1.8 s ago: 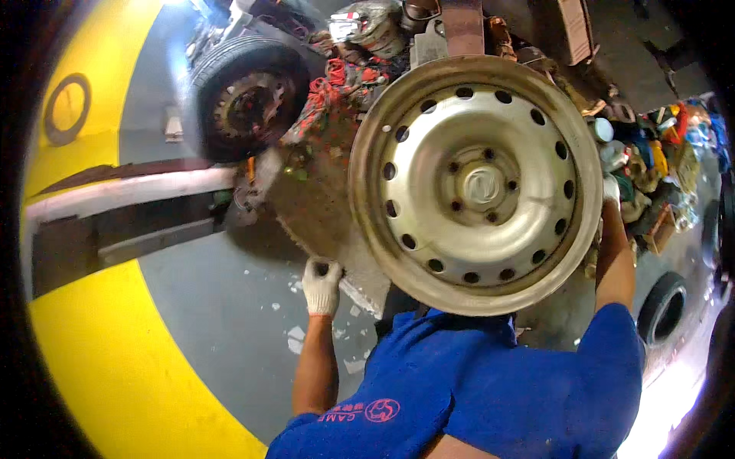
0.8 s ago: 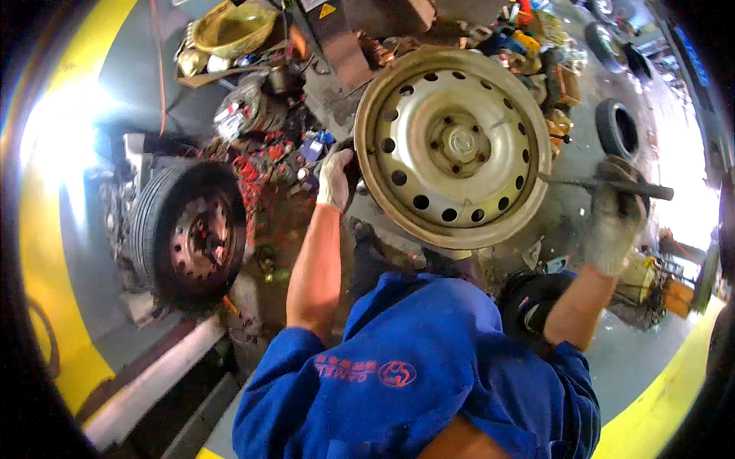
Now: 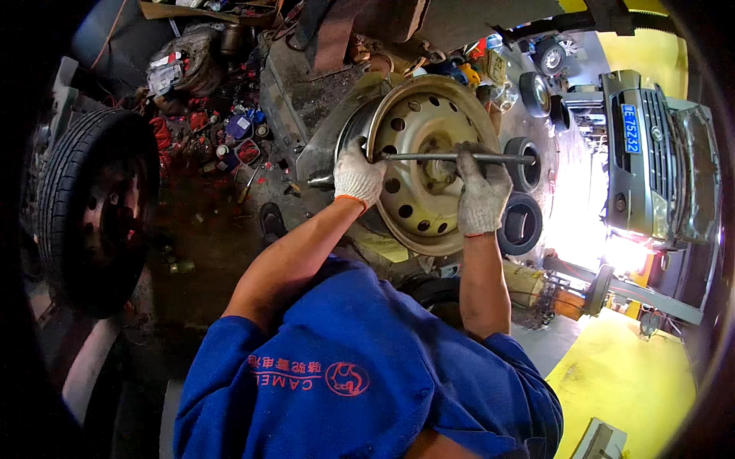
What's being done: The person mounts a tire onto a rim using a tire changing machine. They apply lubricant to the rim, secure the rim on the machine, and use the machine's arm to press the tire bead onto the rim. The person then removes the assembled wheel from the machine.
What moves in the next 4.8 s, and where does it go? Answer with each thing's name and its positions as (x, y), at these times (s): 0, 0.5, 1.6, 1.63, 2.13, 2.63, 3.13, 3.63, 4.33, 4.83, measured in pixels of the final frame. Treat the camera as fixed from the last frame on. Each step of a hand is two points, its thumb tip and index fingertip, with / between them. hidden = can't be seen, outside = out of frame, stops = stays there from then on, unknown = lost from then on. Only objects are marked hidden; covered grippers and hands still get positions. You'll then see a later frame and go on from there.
long metal rod tool: (456, 157) (457, 159) (458, 148) (458, 149) (456, 146) (456, 143) (461, 149) (457, 151) (430, 142) (441, 144)
left hand: (377, 161)/(361, 149) (381, 161)/(366, 148) (381, 158)/(366, 146) (381, 158)/(367, 146) (381, 159)/(367, 147) (380, 157)/(368, 146) (379, 157)/(368, 145) (364, 162)/(353, 160) (333, 148)/(327, 144) (342, 153)/(337, 139)
right hand: (463, 152)/(466, 146) (461, 156)/(463, 146) (468, 147)/(465, 137) (468, 148)/(466, 138) (466, 145)/(465, 138) (462, 127)/(460, 131) (477, 139)/(474, 133) (470, 137)/(469, 142) (431, 136)/(443, 129) (440, 143)/(439, 133)

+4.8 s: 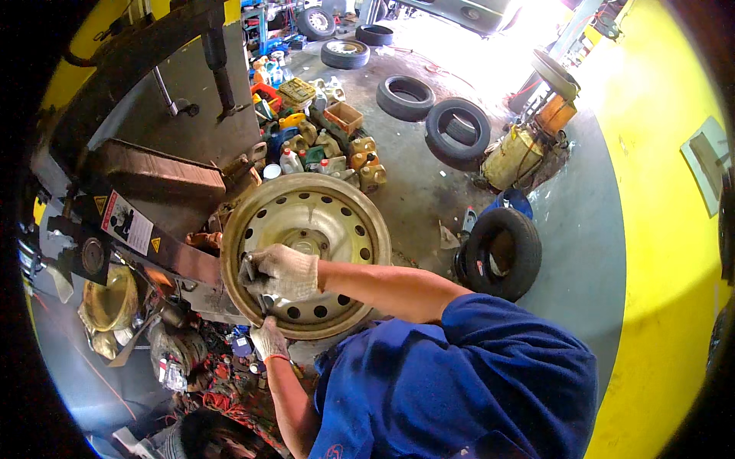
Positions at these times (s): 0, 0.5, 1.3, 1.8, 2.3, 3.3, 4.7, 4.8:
long metal rod tool: (255, 283) (255, 283) (259, 284) (263, 282) (251, 286) (255, 284) (234, 279) (232, 272)
right hand: (250, 291)/(249, 278) (251, 288)/(247, 271) (251, 288)/(252, 271) (257, 279)/(257, 275) (243, 288)/(247, 274) (247, 287)/(243, 275) (227, 280)/(233, 265) (222, 268)/(229, 256)

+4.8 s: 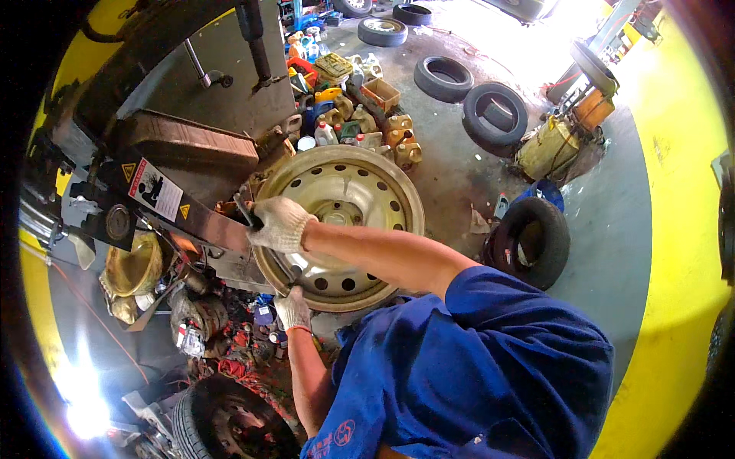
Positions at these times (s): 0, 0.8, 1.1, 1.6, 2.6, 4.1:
long metal rod tool: (262, 239) (350, 253) (334, 273) hidden hidden (299, 237)
left hand: (298, 288)/(290, 280) (307, 282)/(307, 283) (307, 285)/(306, 286) (316, 283)/(308, 277) (306, 278)/(291, 265) (302, 276)/(289, 265)
right hand: (252, 234)/(260, 223) (387, 228)/(383, 230) (348, 278)/(343, 266) (319, 293)/(307, 293) (322, 296)/(322, 296) (291, 190)/(313, 178)

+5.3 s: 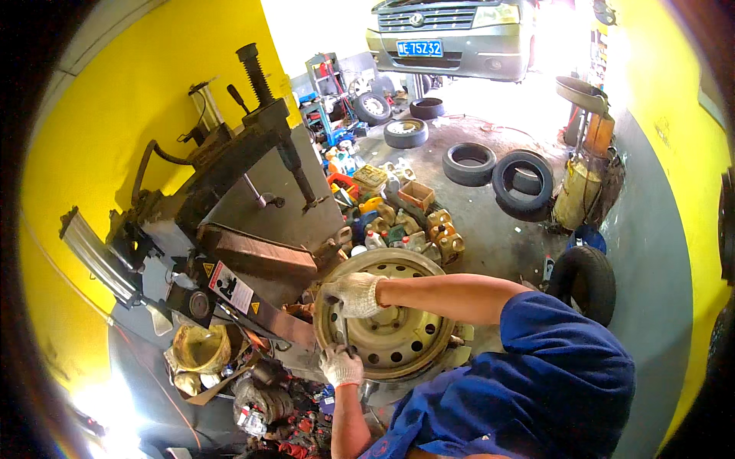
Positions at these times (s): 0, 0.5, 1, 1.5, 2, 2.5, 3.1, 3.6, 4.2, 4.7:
long metal rod tool: (343, 322) (351, 322) (346, 323) (347, 321) (349, 320) (351, 320) (353, 324) (359, 328) (357, 430) outside
left hand: (354, 355)/(343, 349) (353, 356)/(342, 354) (356, 355)/(346, 351) (354, 354)/(345, 352) (356, 355)/(346, 353) (354, 356)/(346, 353) (354, 352)/(347, 351) (365, 353)/(353, 345) (361, 442)/(362, 440) outside
right hand: (335, 307)/(332, 297) (340, 306)/(336, 297) (344, 301)/(339, 289) (346, 300)/(339, 293) (348, 299)/(337, 289) (353, 304)/(343, 294) (367, 306)/(357, 308) (365, 298)/(350, 302) (361, 344)/(358, 342) (357, 338)/(347, 334)

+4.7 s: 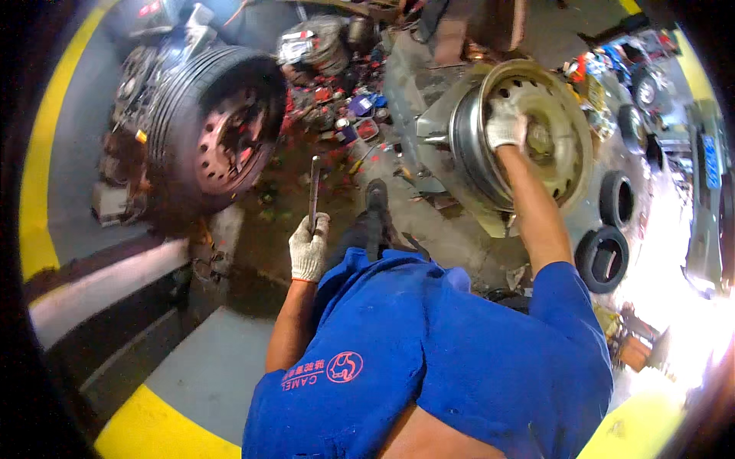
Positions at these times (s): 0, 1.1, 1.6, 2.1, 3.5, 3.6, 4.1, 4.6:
long metal rod tool: (314, 201) (202, 279) (167, 245) (142, 146) (155, 89) stops
wheel with black tire: (216, 129) (216, 129) (216, 129) (227, 125) (234, 129) (233, 126) (225, 135) (228, 130)
left hand: (323, 217)/(326, 218) (217, 289)/(223, 290) (178, 255)/(179, 248) (144, 170)/(144, 168) (150, 115)/(149, 110) stops
right hand: (498, 115)/(495, 103) (432, 170)/(441, 163) (169, 171)/(169, 166) (168, 165)/(165, 164) (182, 118)/(193, 103) (180, 119)/(191, 104) (172, 132)/(178, 115) (174, 125)/(183, 110)

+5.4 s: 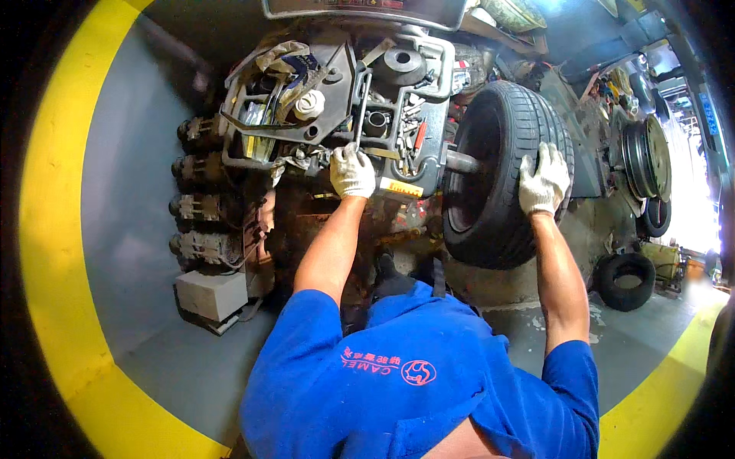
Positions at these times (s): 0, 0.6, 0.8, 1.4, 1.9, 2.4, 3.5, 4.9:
wheel with black tire: (506, 174) (496, 174) (496, 172) (509, 163) (504, 164) (506, 177) (473, 186) (473, 186)
metal wheel weight pliers: hidden hidden hidden hidden (237, 67) (296, 159) (431, 240) (446, 222)
left hand: (359, 152)/(353, 146) (332, 161)/(325, 153) (292, 143)/(287, 138) (277, 99)/(269, 99) (257, 68)/(260, 72) (298, 127)/(303, 130) (425, 268)/(426, 250) (422, 255)/(421, 224)
right hand: (528, 158)/(544, 144) (507, 232)/(525, 215) (513, 222)/(530, 204) (521, 205)/(538, 183) (523, 205)/(540, 183) (529, 193)/(544, 173) (449, 264)/(455, 251) (450, 216)/(441, 216)

